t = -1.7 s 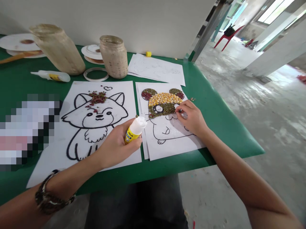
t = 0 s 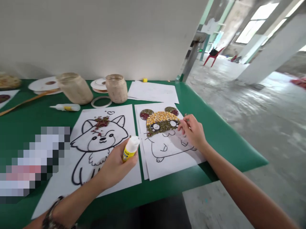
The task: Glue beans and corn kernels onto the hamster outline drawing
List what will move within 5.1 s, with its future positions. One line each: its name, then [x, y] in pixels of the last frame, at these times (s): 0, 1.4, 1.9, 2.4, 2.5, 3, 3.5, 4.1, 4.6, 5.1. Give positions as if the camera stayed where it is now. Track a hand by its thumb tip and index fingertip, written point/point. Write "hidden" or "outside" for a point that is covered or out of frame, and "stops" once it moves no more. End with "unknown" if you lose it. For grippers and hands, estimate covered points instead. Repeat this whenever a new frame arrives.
right hand: [181, 121]/[184, 125] [177, 127]/[176, 130] [182, 123]/[182, 127] [180, 124]/[181, 127] [179, 125]/[180, 127] [179, 124]/[181, 126] [179, 124]/[176, 125] [175, 127]/[176, 127] [174, 127]/[171, 129] [175, 125]/[174, 129]

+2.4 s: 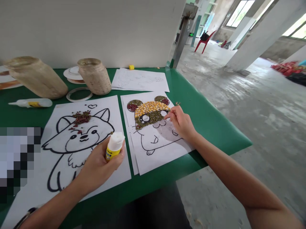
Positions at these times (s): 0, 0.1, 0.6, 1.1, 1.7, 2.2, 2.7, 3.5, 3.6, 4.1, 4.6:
right hand: [170, 113]/[171, 116] [169, 114]/[170, 116] [169, 113]/[171, 115] [169, 113]/[165, 114] [165, 117]/[166, 117] [164, 117]/[161, 119] [165, 115]/[164, 119] [165, 119]/[162, 122] [166, 118]/[163, 120] [167, 118]/[162, 121] [168, 119]/[165, 124]

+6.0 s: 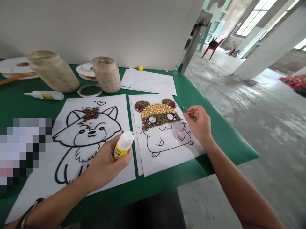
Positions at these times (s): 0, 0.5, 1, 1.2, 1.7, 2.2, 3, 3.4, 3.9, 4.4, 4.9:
yellow and white glue stick: [123, 145] [116, 144] [117, 146] [117, 145] [116, 146] [118, 145] [115, 147] [116, 146] [116, 145] stops
left hand: [132, 153]/[127, 155] [131, 150]/[124, 149] [130, 151]/[125, 151] [130, 150]/[125, 151] [130, 151]/[124, 151] [131, 151]/[125, 150] [129, 154]/[123, 150] [129, 152]/[124, 149] stops
right hand: [186, 114]/[189, 114] [190, 111]/[193, 123] [191, 109]/[194, 120] [191, 110]/[194, 122] [191, 109]/[190, 113] [184, 113]/[191, 116] [182, 114]/[187, 120] [171, 110]/[166, 117] [159, 110]/[156, 117] [159, 110]/[154, 116] [158, 112]/[152, 116]

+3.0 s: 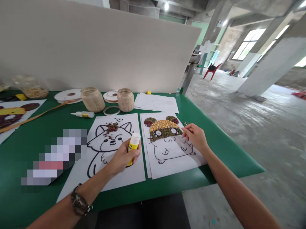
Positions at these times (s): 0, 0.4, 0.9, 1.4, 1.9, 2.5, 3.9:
right hand: [181, 127]/[185, 132] [172, 124]/[169, 130] [163, 124]/[161, 130] [163, 124]/[160, 129] [162, 126]/[158, 129] [156, 132]/[156, 133] [180, 134]/[181, 137]

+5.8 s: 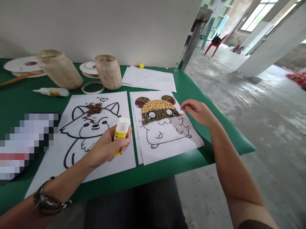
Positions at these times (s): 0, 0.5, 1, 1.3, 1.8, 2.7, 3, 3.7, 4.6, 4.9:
yellow and white glue stick: [120, 134] [122, 133] [115, 129] [117, 129] [118, 128] [119, 128] stops
left hand: [134, 142]/[128, 140] [133, 140]/[129, 139] [128, 134]/[123, 133] [128, 134]/[124, 133] [128, 134]/[125, 134] stops
right hand: [185, 109]/[180, 111] [163, 120]/[163, 120] [139, 136]/[137, 134] [134, 137]/[131, 138] [148, 126]/[147, 127] [145, 124]/[144, 128] [144, 125]/[145, 128] [146, 124]/[144, 126] [144, 124]/[143, 127] [143, 125]/[143, 128]

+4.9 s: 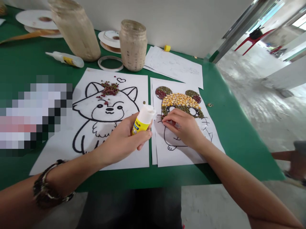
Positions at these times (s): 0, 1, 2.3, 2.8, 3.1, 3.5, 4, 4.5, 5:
yellow and white glue stick: [143, 121] [143, 120] [142, 121] [143, 121] [143, 121] [143, 121] [149, 132] [146, 126] [147, 126]
left hand: [152, 133]/[148, 131] [152, 133]/[147, 133] [151, 134]/[148, 132] [152, 133]/[147, 131] [151, 134]/[147, 131] [152, 133]/[147, 131] [153, 144]/[153, 143] [154, 140]/[150, 138] [154, 141]/[151, 139]
right hand: [164, 121]/[163, 124] [165, 121]/[163, 123] [165, 120]/[163, 124] [166, 124]/[163, 126] [166, 122]/[165, 126] [166, 123]/[163, 126] [173, 119]/[174, 123] [167, 124]/[163, 126] [167, 123]/[163, 124]

